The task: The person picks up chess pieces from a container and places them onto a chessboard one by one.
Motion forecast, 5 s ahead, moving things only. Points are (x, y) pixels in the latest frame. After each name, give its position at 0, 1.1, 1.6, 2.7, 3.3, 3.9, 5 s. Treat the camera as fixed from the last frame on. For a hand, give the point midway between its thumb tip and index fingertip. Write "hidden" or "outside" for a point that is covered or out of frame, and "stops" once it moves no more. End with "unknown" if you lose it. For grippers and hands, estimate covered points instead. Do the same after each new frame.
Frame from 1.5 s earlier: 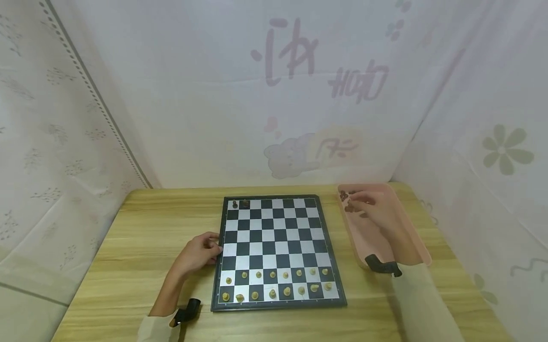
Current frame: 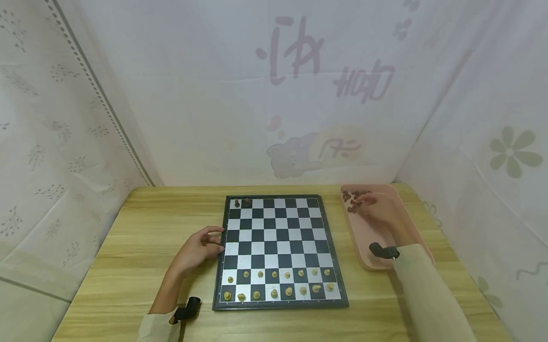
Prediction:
dark brown chess piece: hidden hidden hidden hidden hidden (350, 197) (301, 191)
right hand: (371, 206) (371, 200) (367, 208) (371, 210) (368, 209) (360, 199) (310, 192)

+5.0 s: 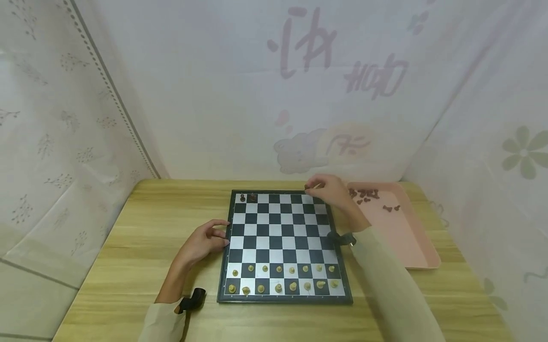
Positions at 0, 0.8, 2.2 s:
dark brown chess piece: (307, 187) (281, 189) (264, 199)
right hand: (316, 189) (290, 193) (281, 196)

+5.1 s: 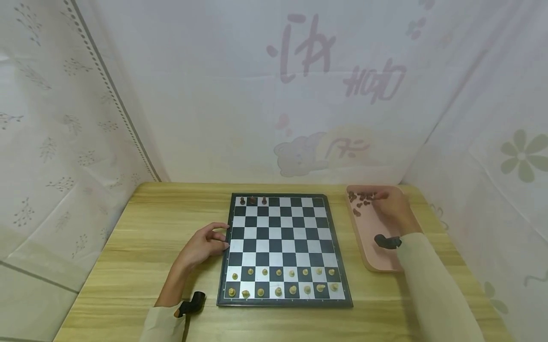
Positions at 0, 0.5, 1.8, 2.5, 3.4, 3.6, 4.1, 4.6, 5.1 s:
dark brown chess piece: hidden hidden hidden (370, 196) (348, 189) (341, 187) (317, 185) (297, 189) (283, 194)
right hand: (384, 201) (386, 203) (375, 195) (381, 198) (359, 188) (350, 188) (326, 188) (305, 192) (292, 197)

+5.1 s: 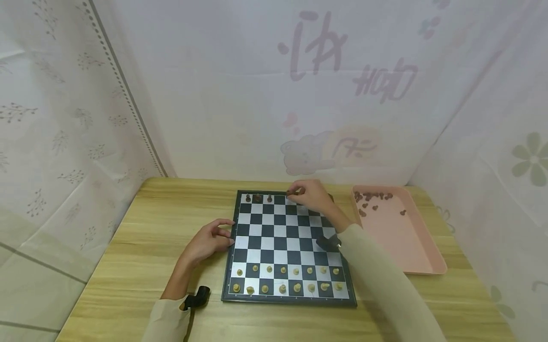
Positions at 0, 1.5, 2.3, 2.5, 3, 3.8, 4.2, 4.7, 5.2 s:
right hand: (297, 196) (295, 201) (338, 194) (352, 192) (373, 191) (368, 194) (371, 200) stops

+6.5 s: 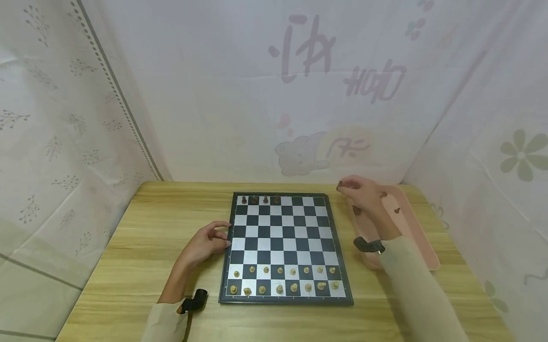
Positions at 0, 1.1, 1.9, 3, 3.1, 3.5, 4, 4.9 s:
dark brown chess piece: (340, 184) (299, 185) (289, 197) stops
right hand: (349, 187) (308, 188) (296, 199) (312, 196) (315, 195) (335, 193) (368, 190) (370, 208)

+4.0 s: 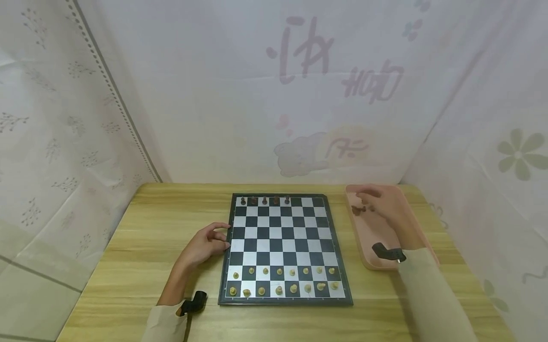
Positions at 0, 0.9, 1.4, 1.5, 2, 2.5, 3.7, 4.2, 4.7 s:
dark brown chess piece: hidden (357, 209) (354, 207) (353, 206) (355, 203) (355, 200) (324, 194) (308, 196) (299, 199)
right hand: (367, 191) (369, 208) (367, 208) (367, 206) (368, 203) (365, 199) (332, 195) (317, 198) (308, 201)

